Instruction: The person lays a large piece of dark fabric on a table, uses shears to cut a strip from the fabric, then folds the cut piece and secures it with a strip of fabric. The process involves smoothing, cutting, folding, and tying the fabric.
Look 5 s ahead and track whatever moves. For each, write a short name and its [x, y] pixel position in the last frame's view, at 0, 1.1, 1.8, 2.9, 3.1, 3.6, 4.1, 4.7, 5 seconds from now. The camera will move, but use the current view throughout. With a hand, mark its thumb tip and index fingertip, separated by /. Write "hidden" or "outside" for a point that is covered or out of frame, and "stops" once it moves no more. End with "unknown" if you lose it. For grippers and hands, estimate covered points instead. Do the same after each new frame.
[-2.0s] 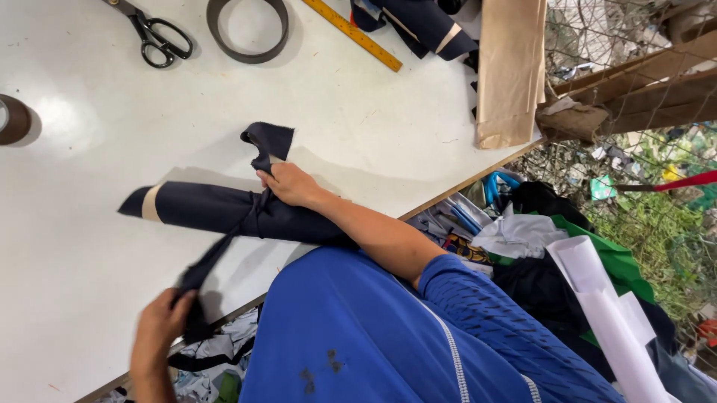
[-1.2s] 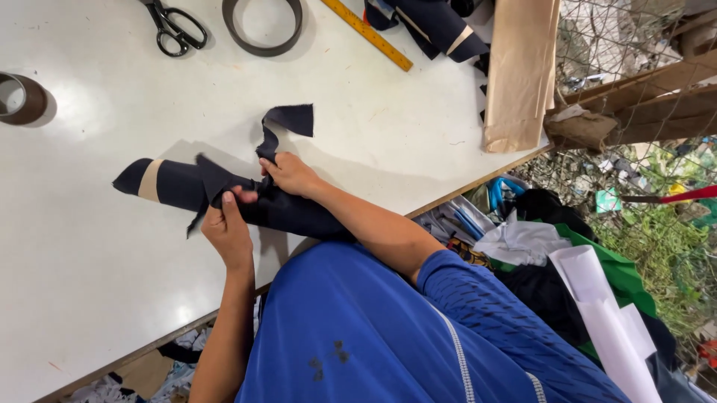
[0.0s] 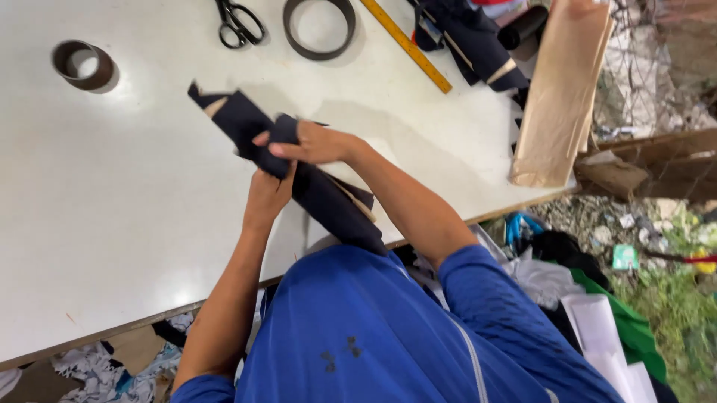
rolled navy fabric with tan paper: [294, 174] [287, 182] [282, 187] [292, 187] [294, 185] [296, 188] [293, 187] [289, 191] [290, 194]
navy fabric tie strip: [277, 151] [278, 161] [269, 163] [281, 170] [287, 171] [289, 175] [287, 182] [283, 188] [281, 194]
left hand: [292, 158]/[290, 178] [260, 165]/[264, 154] [277, 185]/[270, 176] [278, 181]/[271, 166] [290, 186]/[282, 174] [298, 187]/[288, 188] [297, 196]/[298, 203] [293, 204]/[294, 206] [268, 201]/[266, 200]
right hand: [269, 153]/[257, 144] [280, 183]/[281, 170] [279, 172]/[282, 170] [294, 171]/[286, 161] [296, 170]/[287, 159] [294, 173]/[287, 158] [290, 175]/[284, 161] [289, 178]/[281, 164] [290, 181]/[283, 168]

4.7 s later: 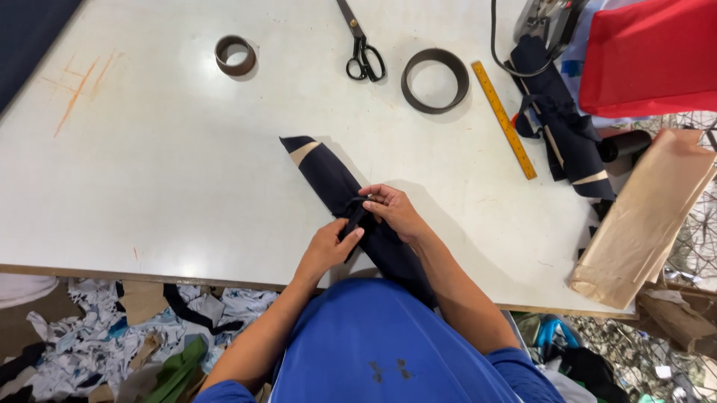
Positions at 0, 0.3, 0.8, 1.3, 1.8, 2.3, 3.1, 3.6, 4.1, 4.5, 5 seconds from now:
navy fabric tie strip: [354, 213] [351, 217] [355, 213] [354, 217] [357, 213] [358, 216] [357, 213] [360, 214] [370, 210] [371, 202] [360, 214]
left hand: [358, 230]/[355, 232] [338, 219]/[334, 217] [351, 216]/[348, 203] [347, 216]/[347, 209] [346, 215]/[342, 210] [350, 234]/[344, 231] [354, 226]/[339, 217] [365, 225]/[355, 200] [371, 219]/[367, 212] [369, 219]/[365, 209] [353, 232]/[337, 224]
right hand: [364, 206]/[362, 192] [364, 209]/[362, 196] [363, 213]/[363, 206] [360, 214]/[353, 206] [379, 193]/[375, 191] [390, 189]/[384, 188] [369, 218]/[368, 215] [370, 217]/[367, 214] [376, 201]/[372, 211] [385, 187]/[385, 194] [382, 211]/[382, 205]

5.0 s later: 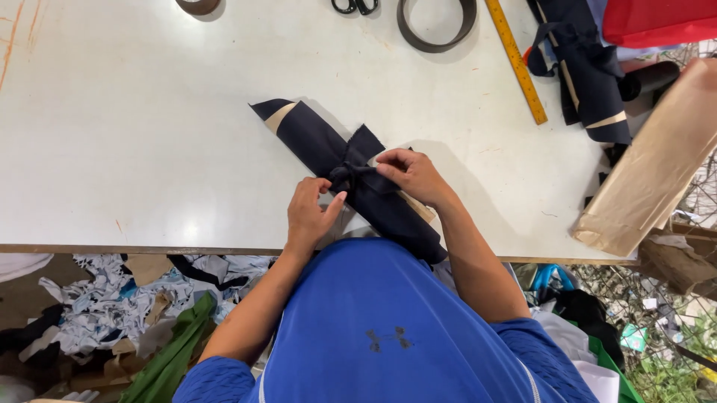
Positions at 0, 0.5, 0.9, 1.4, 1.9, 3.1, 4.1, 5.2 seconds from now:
rolled navy fabric with tan paper: [352, 180] [352, 182] [353, 184] [354, 186] [355, 184] [353, 193] [307, 159] [547, 46]
navy fabric tie strip: [353, 175] [349, 174] [350, 175] [352, 178] [357, 169] [359, 180] [360, 183] [569, 53]
left hand: [347, 194]/[330, 186] [352, 193]/[331, 188] [340, 195]/[331, 197] [355, 202]/[331, 195] [353, 188]/[334, 197] [321, 211]/[319, 214] [297, 144]/[285, 130] [311, 159]/[289, 143]
right hand: [377, 170]/[376, 163] [365, 181]/[362, 174] [371, 170]/[366, 168] [384, 181]/[379, 167] [418, 122]/[395, 129] [379, 173]/[397, 143] [366, 243]/[378, 210] [557, 107]/[581, 77]

